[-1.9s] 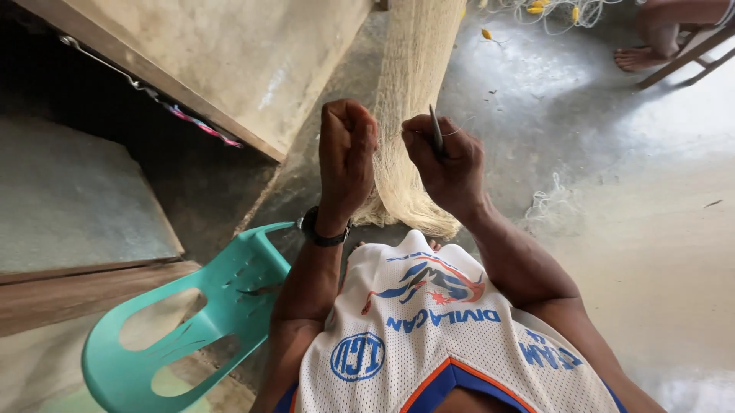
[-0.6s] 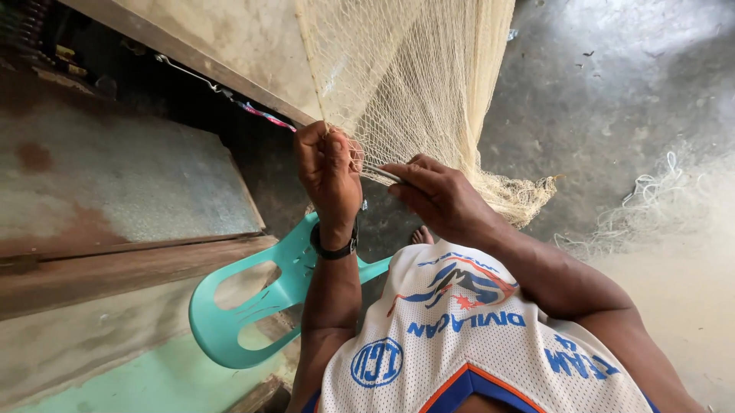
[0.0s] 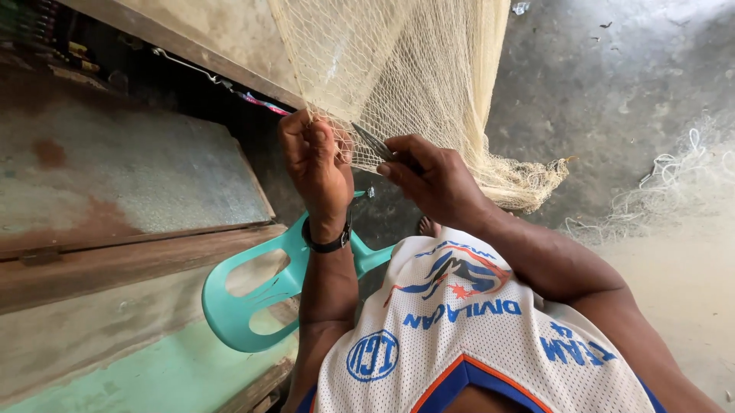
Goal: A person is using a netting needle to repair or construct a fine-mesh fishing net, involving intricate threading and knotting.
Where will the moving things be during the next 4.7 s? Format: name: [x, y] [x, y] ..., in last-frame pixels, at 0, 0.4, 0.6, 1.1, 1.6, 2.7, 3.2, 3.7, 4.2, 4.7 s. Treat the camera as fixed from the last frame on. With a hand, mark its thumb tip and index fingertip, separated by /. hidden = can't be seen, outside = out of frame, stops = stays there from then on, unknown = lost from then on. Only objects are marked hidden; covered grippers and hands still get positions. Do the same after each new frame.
gray netting needle: [382, 150] [390, 144] [396, 145] [406, 144] [418, 142] [432, 141] [426, 147] stops
cream fine-mesh fishing net: [413, 86] [417, 82] [412, 81] [408, 72] [396, 81] [405, 77] stops
left hand: [319, 127]/[315, 118] [334, 130]/[330, 120] [339, 130]/[334, 123] [340, 129]/[335, 122] [348, 131]/[346, 128] [376, 128]/[371, 113] [373, 127]/[374, 119] [370, 143]/[373, 124] [368, 140]/[367, 131] [361, 145]/[360, 137]
right hand: [386, 171]/[386, 151] [391, 169]/[392, 150] [396, 167]/[398, 150] [406, 163]/[408, 150] [416, 159]/[419, 148] [430, 159]/[431, 149] [425, 164]/[428, 152] [418, 166]/[421, 154] [424, 169]/[427, 156] [417, 166]/[419, 154]

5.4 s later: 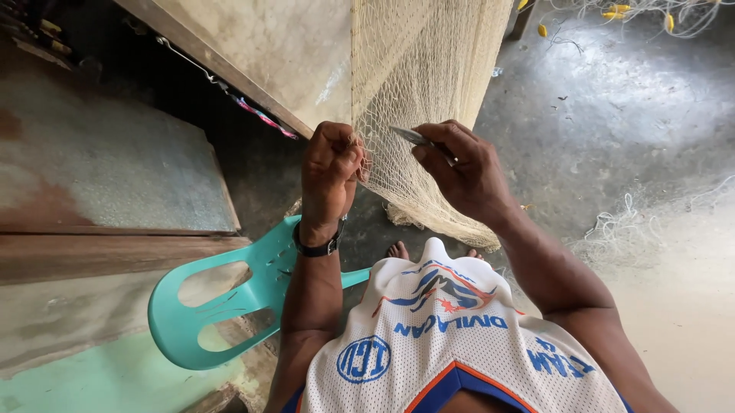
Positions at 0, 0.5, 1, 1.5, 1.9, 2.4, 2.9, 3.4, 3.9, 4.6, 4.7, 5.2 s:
gray netting needle: [418, 139] [414, 147] [425, 104] [494, 128] [516, 114] [486, 173] [458, 165] [465, 145] [474, 139] [468, 141] [466, 143] [449, 163]
cream fine-mesh fishing net: [423, 86] [425, 84] [432, 82] [411, 94] [429, 95] [422, 124] [421, 116] [424, 118] [436, 103] [427, 123] [424, 123] [444, 90]
left hand: [356, 150]/[352, 137] [355, 152]/[354, 140] [350, 148]/[351, 141] [331, 132]/[324, 129] [365, 116]/[361, 118] [395, 119]/[401, 110] [401, 125]/[406, 117] [392, 110]/[396, 114] [399, 111]/[403, 119] [398, 115]/[402, 120] stops
right hand: [416, 147]/[414, 135] [386, 147]/[382, 132] [384, 121]/[375, 125] [432, 126]/[434, 126] [465, 111]/[460, 114] [459, 139]/[452, 120] [457, 138]/[432, 110] [458, 137]/[434, 112] [467, 133]/[436, 117] [461, 132]/[433, 112] [456, 131]/[434, 111] [452, 174]/[438, 148]

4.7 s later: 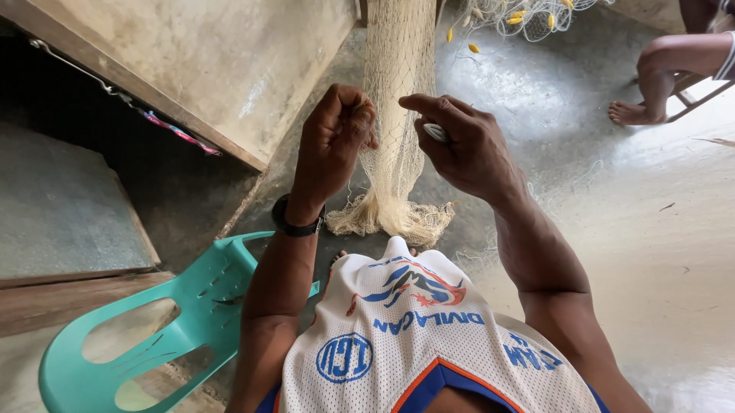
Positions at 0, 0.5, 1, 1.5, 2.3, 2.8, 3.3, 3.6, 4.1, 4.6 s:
gray netting needle: [435, 132] [418, 153] [404, 142] [410, 125] [532, 77] [483, 81] [454, 100] [441, 123] [438, 140] [438, 156]
cream fine-mesh fishing net: [395, 115] [410, 82] [425, 78] [428, 74] [430, 77] [421, 82] [417, 92] [416, 101] [413, 117] [409, 149]
left hand: [367, 109]/[371, 114] [368, 113]/[370, 115] [377, 108]/[379, 106] [387, 110]/[385, 109] [400, 108]/[396, 109] [387, 110]/[383, 109] [383, 111]/[378, 108] [384, 110]/[380, 108] [383, 110]/[380, 100] [396, 108]/[394, 106]
right hand: [423, 121]/[403, 103] [423, 163]/[405, 140] [415, 157]/[405, 137] [422, 146]/[420, 121] [537, 77]/[515, 80] [516, 52]/[492, 70] [454, 95]/[444, 95] [428, 124]/[411, 123] [417, 161]/[408, 127] [417, 160]/[419, 168]

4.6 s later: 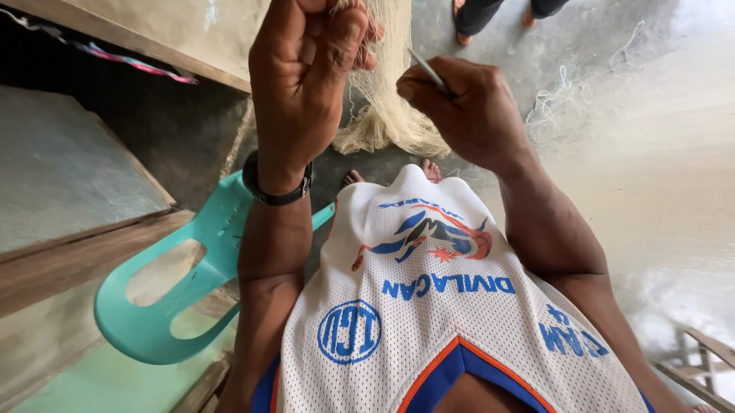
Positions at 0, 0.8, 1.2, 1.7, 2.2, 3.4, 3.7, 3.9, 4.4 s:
gray netting needle: [434, 76] [476, 51] [472, 49] [457, 62] [495, 34] [420, 131] [408, 139] [398, 143] [494, 33]
cream fine-mesh fishing net: [385, 86] [360, 110] [413, 56] outside [410, 11] outside outside outside outside
left hand: [353, 20]/[352, 15] [368, 5]/[381, 28] [375, 1]/[376, 2] [365, 2]/[363, 1] outside [437, 34]/[426, 15] [403, 45]/[395, 41] [381, 100]/[392, 54] [403, 37]/[392, 35]
right hand: [405, 86]/[409, 96] [403, 86]/[420, 39] [406, 79]/[424, 27] [395, 101]/[407, 53] [447, 40]/[432, 67] [416, 95]/[405, 91] [409, 109]/[394, 97] [395, 110]/[383, 100] [444, 25]/[431, 61]

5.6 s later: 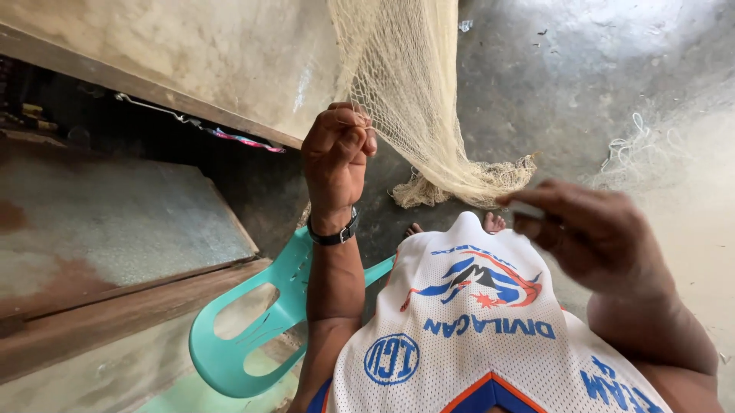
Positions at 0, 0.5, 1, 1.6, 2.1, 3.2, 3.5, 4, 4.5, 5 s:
gray netting needle: [528, 210] [471, 291] [534, 289] [666, 216] [421, 156] [353, 128] [368, 117] [390, 105] [478, 124] [506, 145]
cream fine-mesh fishing net: [411, 92] [408, 90] [415, 89] [428, 99] [430, 85] [425, 85] [433, 76] [447, 75] [463, 71] [469, 78]
left hand: [359, 132]/[357, 126] [347, 126]/[346, 121] [354, 121]/[353, 116] [350, 112]/[354, 110] [336, 126]/[332, 125] [332, 109]/[325, 117] [349, 99]/[341, 105] [374, 104]/[371, 105] [446, 122]/[446, 122] [488, 138]/[487, 133]
right hand: [520, 226]/[504, 202] [475, 303]/[446, 287] [531, 303]/[503, 280] [657, 225]/[664, 195] [425, 162]/[422, 150] [355, 139]/[358, 130] [374, 127]/[375, 121] [393, 117]/[400, 107] [458, 159]/[466, 113] [500, 147]/[506, 124]

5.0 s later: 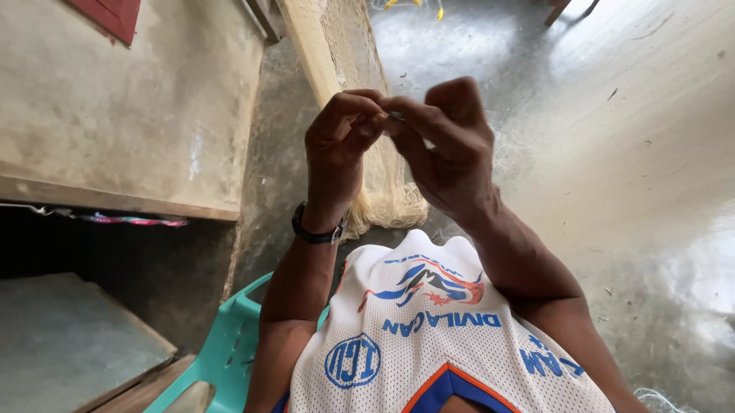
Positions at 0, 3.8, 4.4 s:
gray netting needle: [394, 116] hidden [350, 177]
cream fine-mesh fishing net: [350, 75] [317, 117] [303, 123]
left hand: [380, 120]/[378, 117] [307, 137]/[315, 140] [266, 151]/[273, 153]

